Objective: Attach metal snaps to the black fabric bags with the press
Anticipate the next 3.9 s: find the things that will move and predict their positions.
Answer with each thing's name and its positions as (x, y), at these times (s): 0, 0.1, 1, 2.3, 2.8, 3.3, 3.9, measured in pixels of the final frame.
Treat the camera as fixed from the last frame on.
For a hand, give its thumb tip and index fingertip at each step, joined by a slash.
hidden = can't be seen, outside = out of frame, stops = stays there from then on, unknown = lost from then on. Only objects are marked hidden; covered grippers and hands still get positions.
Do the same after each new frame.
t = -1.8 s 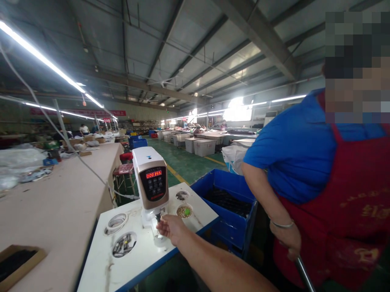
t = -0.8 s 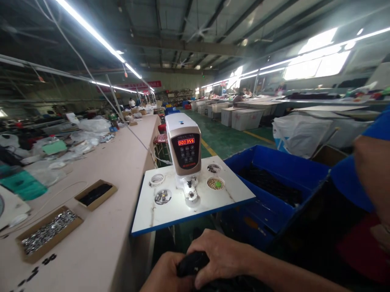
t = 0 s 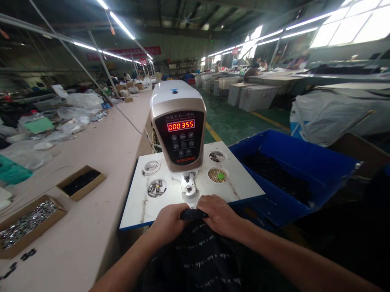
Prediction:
black patterned fabric bag: (195, 250) (196, 246) (208, 231) (205, 217) (203, 216) (205, 214) (202, 213)
left hand: (189, 219)/(187, 223) (189, 215)/(187, 219) (192, 192)/(191, 194) (191, 186)/(188, 190) (185, 187)/(180, 195) (184, 187)/(181, 192) (185, 187)/(182, 191)
right hand: (200, 216)/(199, 217) (203, 213)/(198, 213) (192, 185)/(193, 188) (190, 181)/(191, 183) stops

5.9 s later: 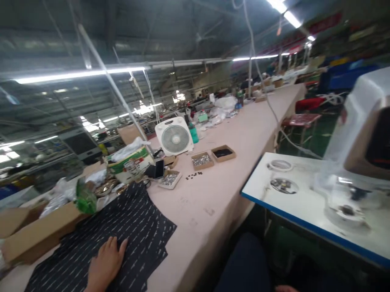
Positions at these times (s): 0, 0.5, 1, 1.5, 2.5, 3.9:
black patterned fabric bag: (125, 239) (122, 243) (176, 268) (250, 276) outside outside
left hand: (123, 243)/(123, 239) (112, 241)/(112, 246) unknown

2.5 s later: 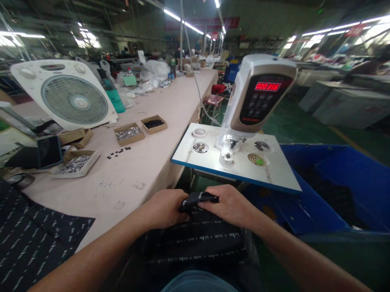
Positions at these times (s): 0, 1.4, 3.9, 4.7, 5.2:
black patterned fabric bag: (196, 231) (193, 232) (182, 210) (203, 260) (201, 262)
left hand: (187, 216)/(187, 207) (188, 210)/(189, 211) (179, 217)/(183, 211) (197, 245)/(203, 243) (196, 255)/(202, 251)
right hand: (201, 202)/(209, 207) (199, 212)/(189, 197) (146, 164)/(148, 163) (197, 219)/(193, 209) (203, 236)/(196, 226)

